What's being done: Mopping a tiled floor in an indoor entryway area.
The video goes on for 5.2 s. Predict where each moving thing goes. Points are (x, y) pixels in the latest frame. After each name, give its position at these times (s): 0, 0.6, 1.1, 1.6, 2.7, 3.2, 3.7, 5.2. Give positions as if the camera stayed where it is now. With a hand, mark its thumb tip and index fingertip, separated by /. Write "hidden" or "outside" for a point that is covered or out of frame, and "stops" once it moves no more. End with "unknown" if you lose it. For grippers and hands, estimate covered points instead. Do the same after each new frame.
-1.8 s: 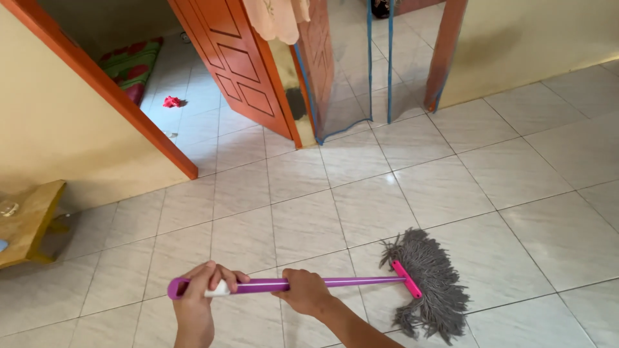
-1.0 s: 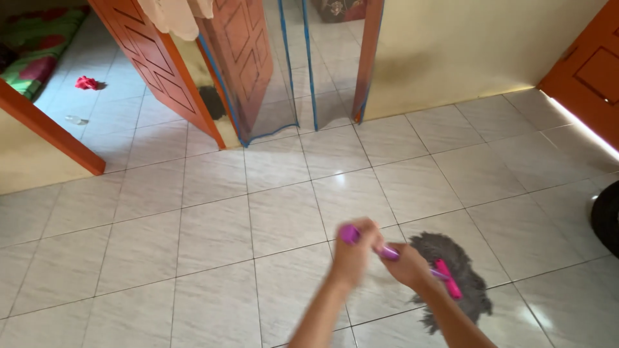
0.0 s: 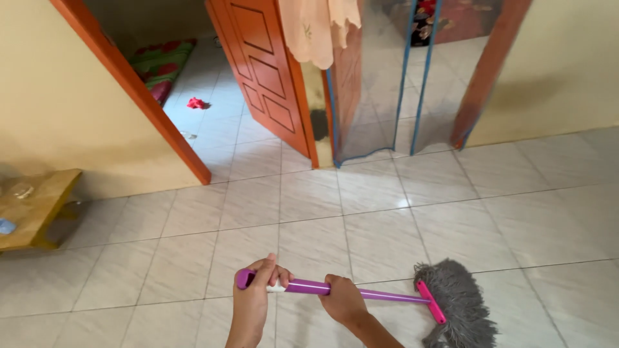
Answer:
purple-handled mop with gray strings: (387, 296) (522, 273) outside (518, 282) outside (582, 304) (441, 277) (483, 281)
left hand: (274, 253)/(274, 284) (442, 222)/(443, 246) outside/(617, 313) (407, 261)/(410, 275) (594, 283)/(593, 293) (492, 292)/(498, 293) (331, 213)/(331, 238) (370, 231)/(372, 258)
right hand: (323, 292)/(330, 295) (445, 265)/(451, 268) (578, 302)/(589, 306) (432, 288)/(441, 288) (563, 307)/(572, 307) (500, 308)/(506, 307) (359, 268)/(369, 272) (399, 280)/(405, 277)

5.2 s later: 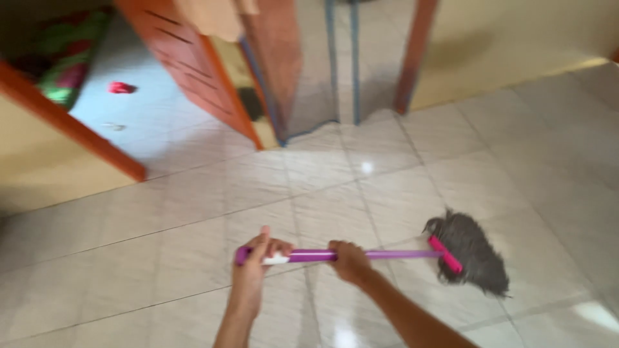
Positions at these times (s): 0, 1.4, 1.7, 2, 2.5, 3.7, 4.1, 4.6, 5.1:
purple-handled mop with gray strings: (395, 254) (516, 233) (407, 236) (280, 254) (327, 210) (323, 142) (281, 148) (396, 110) (412, 123)
left hand: (266, 229)/(272, 257) (452, 244)/(453, 247) (310, 228)/(322, 244) (144, 275)/(156, 301) (247, 203)/(259, 217) (234, 112)/(244, 133) (181, 129)/(184, 148) (360, 108)/(363, 116) (373, 140)/(375, 138)
right hand: (326, 259)/(332, 255) (460, 249)/(460, 248) (355, 248)/(356, 247) (235, 280)/(239, 278) (294, 220)/(297, 220) (283, 165)/(288, 163) (242, 173)/(247, 171) (376, 137)/(377, 137) (384, 156)/(390, 157)

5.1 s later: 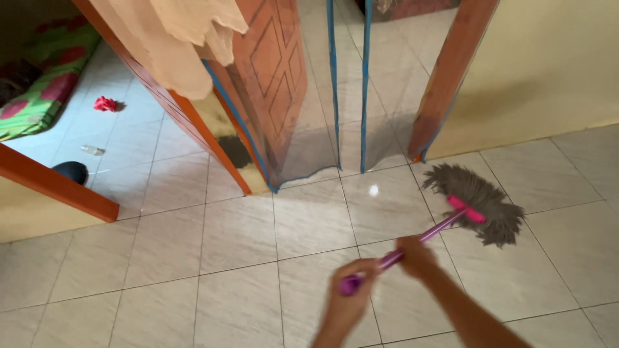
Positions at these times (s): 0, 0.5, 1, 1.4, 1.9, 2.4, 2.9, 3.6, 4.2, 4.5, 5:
purple-handled mop with gray strings: (433, 231) outside outside (473, 320) (456, 346) outside outside outside outside outside outside
left hand: (375, 270)/(379, 267) outside outside outside outside outside outside outside outside outside outside
right hand: (391, 252)/(398, 254) outside outside (418, 313)/(421, 315) outside/(403, 344) outside outside outside outside outside outside

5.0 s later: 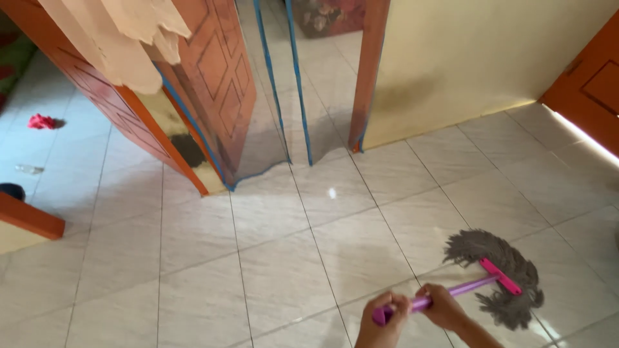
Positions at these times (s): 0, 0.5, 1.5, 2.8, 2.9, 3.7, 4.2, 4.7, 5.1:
purple-handled mop with gray strings: (462, 288) outside outside outside outside outside outside outside outside
left hand: (404, 307)/(404, 311) outside (401, 341)/outside outside outside outside outside outside outside
right hand: (412, 308)/(418, 302) outside (402, 341)/(403, 329) outside outside outside outside outside outside

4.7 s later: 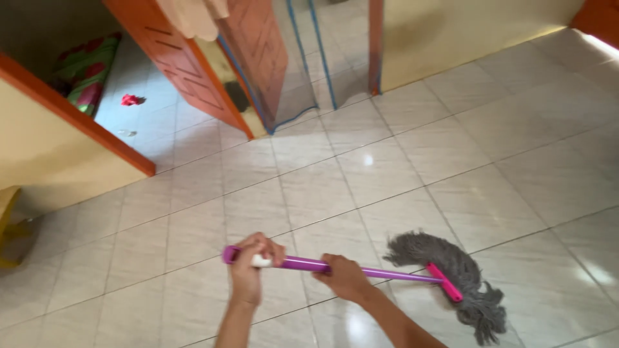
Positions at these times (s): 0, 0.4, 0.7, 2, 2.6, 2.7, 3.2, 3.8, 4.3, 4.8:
purple-handled mop with gray strings: (390, 275) (547, 265) (565, 285) (468, 346) outside outside outside outside outside outside
left hand: (262, 244)/(263, 256) (477, 274)/(474, 279) (501, 316)/(498, 317) (329, 293)/(332, 305) outside outside (152, 271)/(148, 289) outside outside (237, 331)/outside
right hand: (313, 274)/(325, 273) (478, 277)/(484, 273) (502, 306)/(502, 297) (371, 317)/(384, 319) outside outside (230, 312)/(244, 316) outside outside outside

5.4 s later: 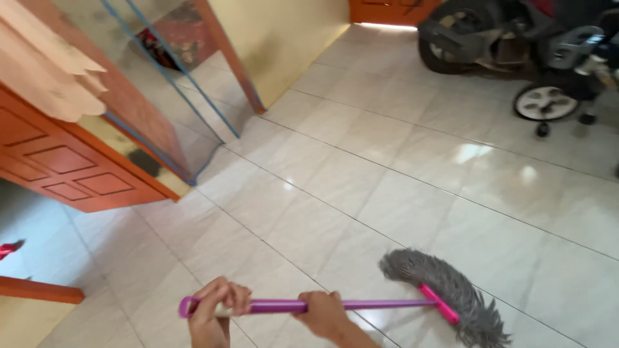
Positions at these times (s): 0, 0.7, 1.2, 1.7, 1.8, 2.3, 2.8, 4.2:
purple-handled mop with gray strings: (375, 304) (609, 313) (375, 342) outside outside outside outside outside
left hand: (217, 283)/(221, 304) (504, 307)/(499, 323) (203, 325)/outside (186, 324)/(190, 341) (231, 326)/(234, 342) outside outside outside
right hand: (292, 315)/(303, 313) (510, 322)/(516, 317) (285, 347)/(301, 346) outside outside outside outside outside

